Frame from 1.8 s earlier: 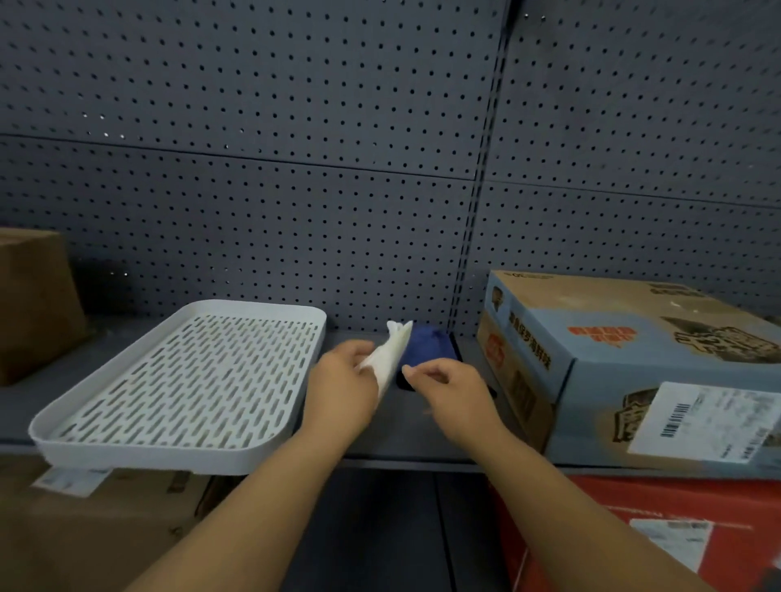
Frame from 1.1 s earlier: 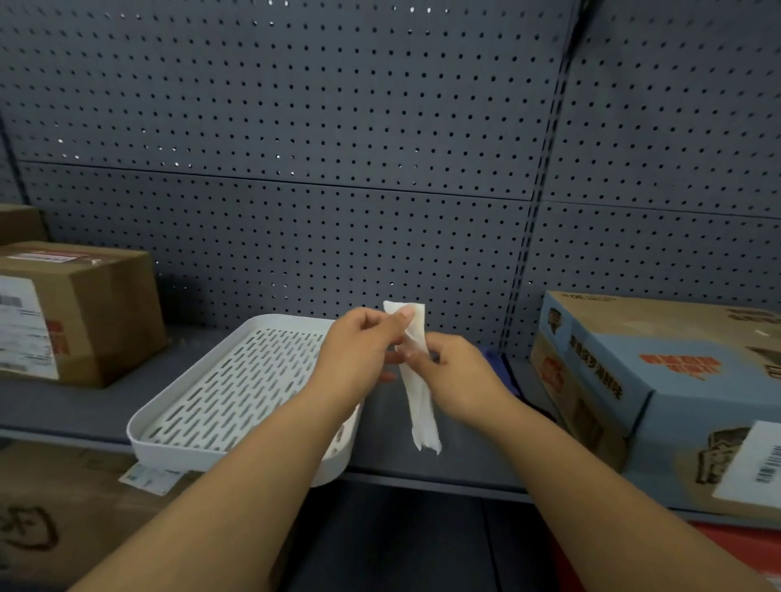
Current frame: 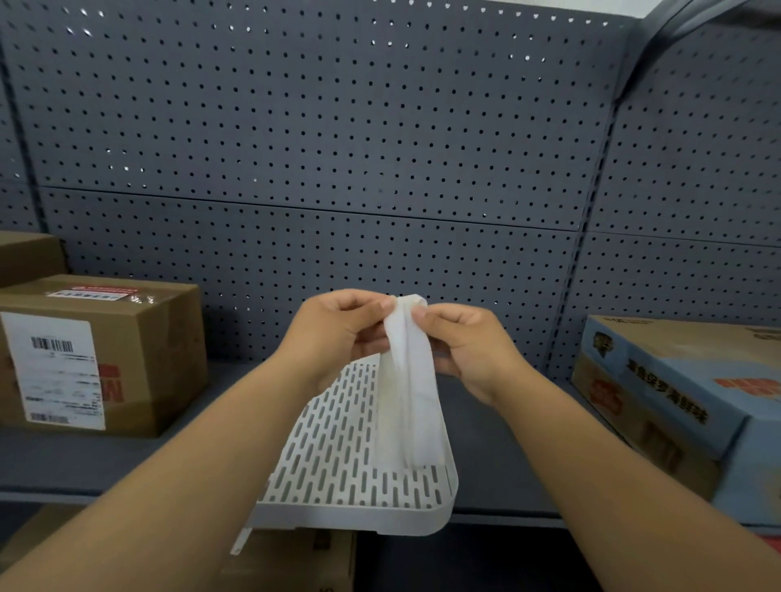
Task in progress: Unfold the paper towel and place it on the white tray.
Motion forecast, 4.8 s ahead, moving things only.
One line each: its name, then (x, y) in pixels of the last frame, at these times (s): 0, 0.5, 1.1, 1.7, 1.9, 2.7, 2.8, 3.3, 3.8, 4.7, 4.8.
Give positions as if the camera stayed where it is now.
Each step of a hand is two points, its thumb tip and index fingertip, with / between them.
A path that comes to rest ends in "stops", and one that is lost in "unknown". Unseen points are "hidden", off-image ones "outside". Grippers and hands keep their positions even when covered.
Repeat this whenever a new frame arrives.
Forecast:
white paper towel: (409, 385) (390, 358) (298, 361) (285, 333) (289, 338) (363, 363) (356, 365) (355, 352) (419, 352) (377, 324) (380, 320)
left hand: (389, 303)/(398, 306) (313, 301)/(323, 287) (304, 268)/(314, 257) (293, 256)/(296, 239) (295, 255)/(299, 240) (403, 294)/(387, 291) (404, 310)/(393, 298) (320, 287)/(318, 290) (343, 283)/(309, 250) (369, 224)/(359, 226) (364, 219)/(353, 219)
right hand: (413, 308)/(400, 325) (464, 294)/(448, 311) (335, 363)/(332, 317) (355, 319)/(337, 322) (363, 306)/(351, 322) (371, 278)/(389, 297) (370, 276)/(398, 298) (426, 272)/(438, 284) (428, 250)/(435, 259) (394, 321)/(399, 318) (388, 355)/(383, 341)

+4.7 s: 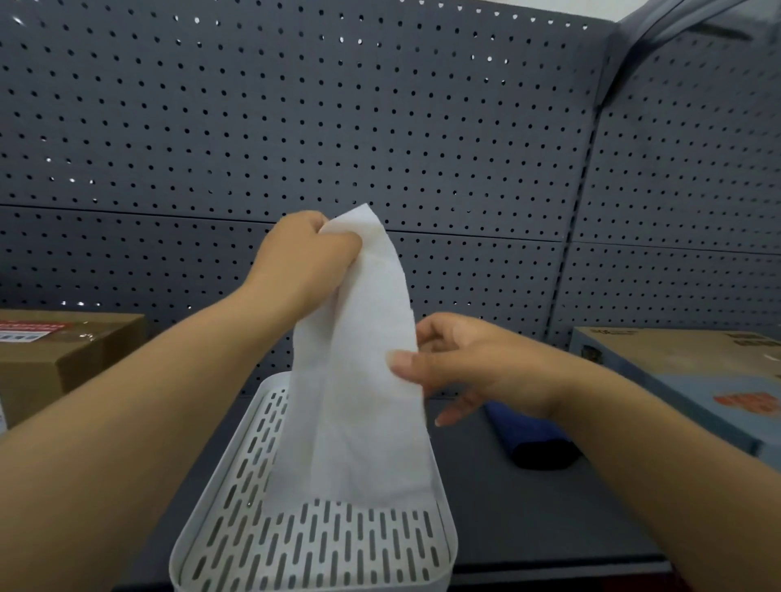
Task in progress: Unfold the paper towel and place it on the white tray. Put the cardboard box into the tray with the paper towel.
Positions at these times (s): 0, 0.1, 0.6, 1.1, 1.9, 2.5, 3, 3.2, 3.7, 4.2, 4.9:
white paper towel: (360, 378) (364, 372) (340, 347) (342, 233) (326, 475) (332, 475) (334, 474) (331, 474) (322, 476) stops
cardboard box with red and white sticker: (55, 360) (55, 360) (55, 360) (55, 360) (55, 360) (55, 360) (55, 360) (55, 360) (55, 360) (55, 360) (2, 408)
left hand: (344, 245)/(333, 249) (339, 239)/(325, 240) (292, 234)/(295, 243) (256, 165)/(273, 162) (205, 509)/(223, 539) (313, 503)/(308, 431) (313, 495)/(307, 431) (317, 488)/(310, 429) (256, 378)/(239, 388) outside outside
right hand: (381, 374)/(384, 358) (374, 409)/(366, 387) (430, 264)/(427, 264) (456, 176)/(457, 175) (419, 539)/(408, 538) (345, 497)/(359, 414) (353, 493)/(374, 425) (352, 480)/(372, 423) (282, 402)/(293, 386) (75, 336)/(131, 335) (36, 335)/(83, 354)

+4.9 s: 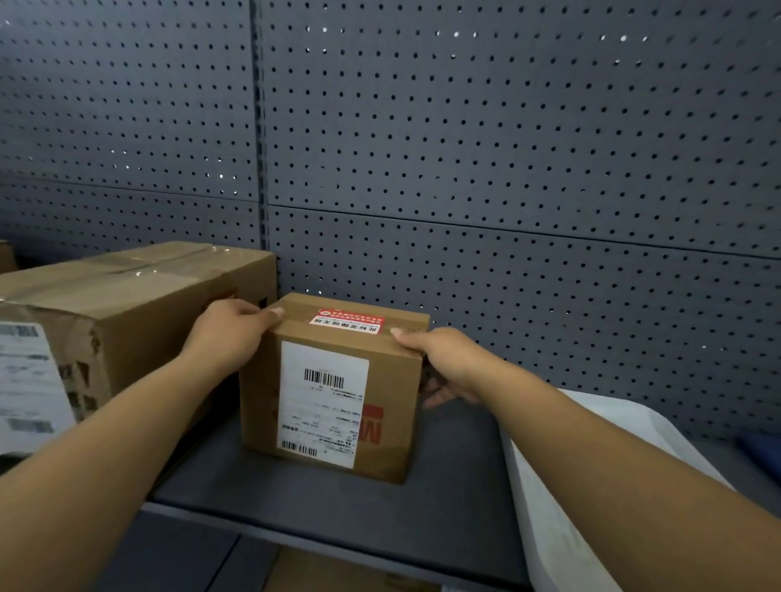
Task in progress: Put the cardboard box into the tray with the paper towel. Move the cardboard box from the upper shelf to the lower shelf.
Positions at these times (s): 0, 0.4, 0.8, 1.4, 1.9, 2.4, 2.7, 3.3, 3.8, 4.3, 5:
cardboard box with red and white sticker: (338, 386) (385, 326) (457, 327) (573, 362) (593, 418) (581, 428) (574, 397) stops
long cardboard box with black print: (116, 330) (116, 330) (116, 330) (116, 330) (116, 330) (116, 330) (116, 330) (116, 330) (116, 330) (111, 357) (58, 424)
left hand: (281, 305)/(269, 307) (318, 258)/(298, 248) (406, 238)/(397, 251) (619, 271)/(546, 274) (672, 349)/(637, 360) (688, 370)/(623, 354) (617, 324)/(587, 334) (294, 214)/(288, 230) outside outside outside
right hand: (388, 330)/(397, 347) (452, 280)/(455, 284) (551, 264)/(539, 274) (693, 293)/(662, 302) (720, 349)/(702, 346) (711, 365)/(693, 367) (725, 307)/(727, 302) (421, 253)/(426, 264) (191, 279)/(237, 286) (157, 277)/(202, 296) (153, 317)/(183, 336)

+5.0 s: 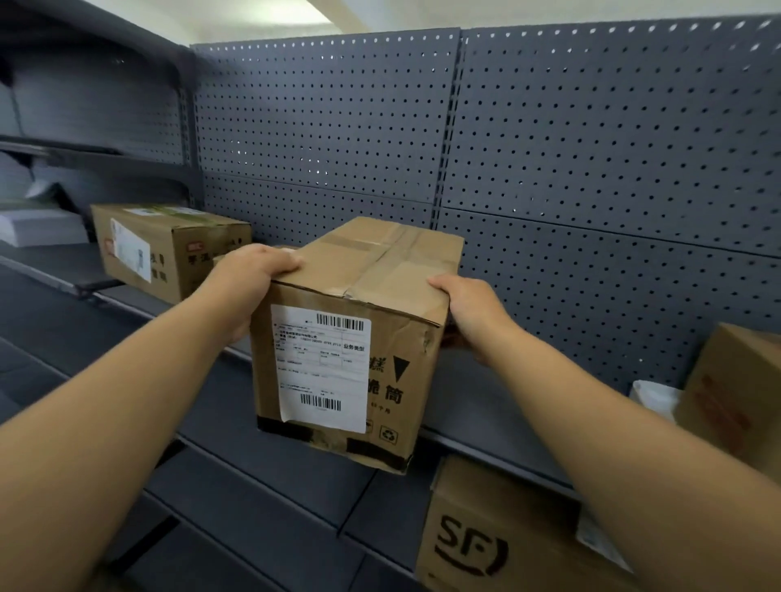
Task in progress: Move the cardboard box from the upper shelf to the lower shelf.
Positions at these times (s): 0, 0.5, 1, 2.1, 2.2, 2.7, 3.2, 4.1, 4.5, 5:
long cardboard box with black print: (356, 336) (283, 436) outside (330, 507) (335, 504) (340, 477) (347, 467) (337, 463) stops
left hand: (304, 257)/(306, 262) (125, 439)/(148, 428) outside (267, 470)/(269, 466) (275, 465)/(278, 460) (309, 445)/(302, 429) (320, 452)/(315, 418) (261, 424)/(261, 415) (238, 321)/(233, 317) (223, 258)/(210, 257)
right hand: (425, 276)/(426, 293) (384, 419)/(386, 425) outside/(292, 577) (362, 492)/(373, 476) (357, 496)/(383, 473) (338, 486)/(387, 458) (356, 466)/(397, 454) (363, 450)/(376, 437) (307, 350)/(315, 343) (273, 271)/(306, 280)

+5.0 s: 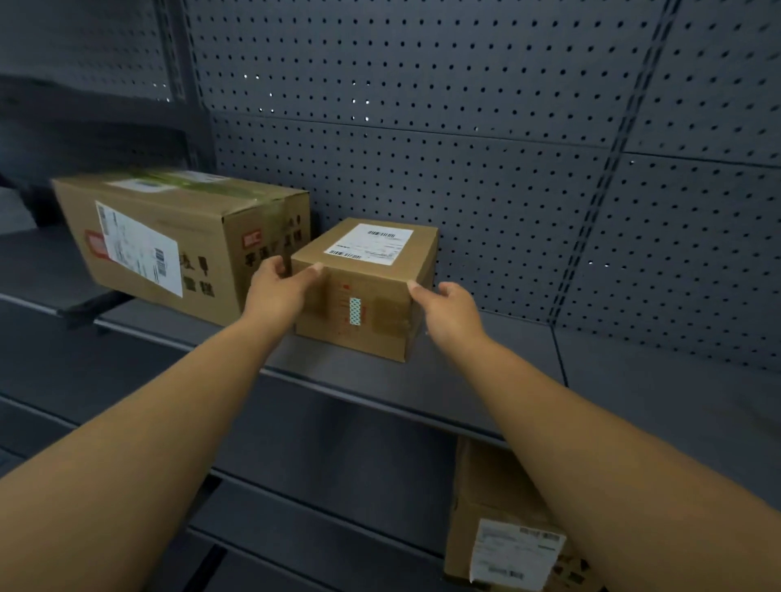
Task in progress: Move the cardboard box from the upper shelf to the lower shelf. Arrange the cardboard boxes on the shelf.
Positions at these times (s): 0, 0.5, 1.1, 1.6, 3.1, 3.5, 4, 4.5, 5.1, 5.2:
small cardboard box with teal sticker: (366, 287) (361, 292) (361, 367) (298, 535) (365, 454) stops
left hand: (319, 259)/(282, 255) (302, 249)/(301, 266) (269, 349)/(276, 356) outside (322, 443)/(327, 443) (320, 443)/(323, 440) (333, 490)/(335, 497) (583, 567)/(601, 585) outside outside
right hand: (409, 275)/(438, 279) (403, 276)/(396, 282) (438, 380)/(422, 377) outside/(400, 542) (400, 470)/(418, 454) (394, 469)/(416, 454) (411, 517)/(412, 498) outside outside outside

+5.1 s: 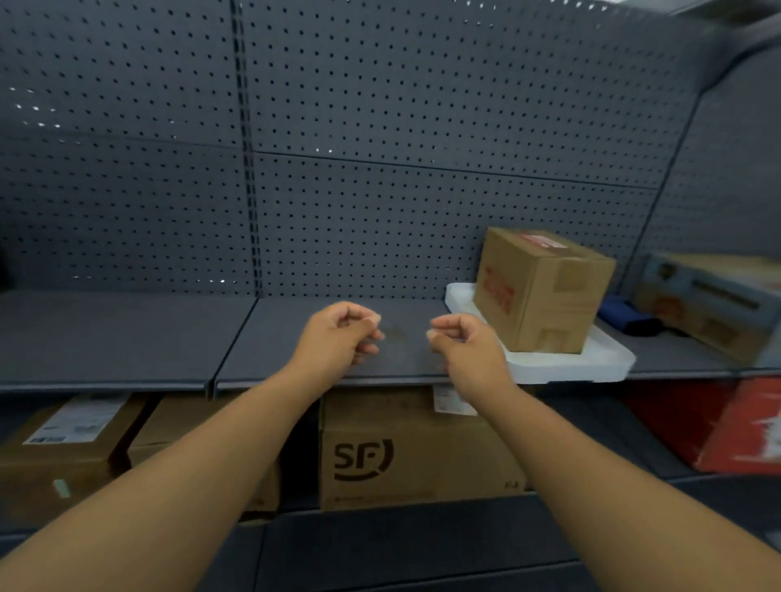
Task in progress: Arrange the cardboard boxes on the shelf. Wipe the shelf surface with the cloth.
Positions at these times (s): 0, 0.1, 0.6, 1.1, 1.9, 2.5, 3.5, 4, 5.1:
blue and brown printed carton: (714, 305) (714, 305) (714, 305) (714, 305) outside outside outside outside outside
blue cloth with black edge: (627, 315) (627, 315) (627, 315) (627, 315) (627, 315) (627, 315) (627, 315) (640, 321) (642, 299)
left hand: (374, 315)/(378, 321) (411, 300)/(414, 307) (594, 302)/(596, 307) (720, 319)/(724, 321) (757, 280)/(739, 271) outside outside (666, 294)/(658, 294) (666, 302)/(661, 297)
right hand: (431, 329)/(431, 325) (461, 317)/(461, 311) (613, 312)/(618, 306) (744, 321)/(745, 316) outside outside outside (695, 297)/(693, 295) (667, 298)/(666, 315)

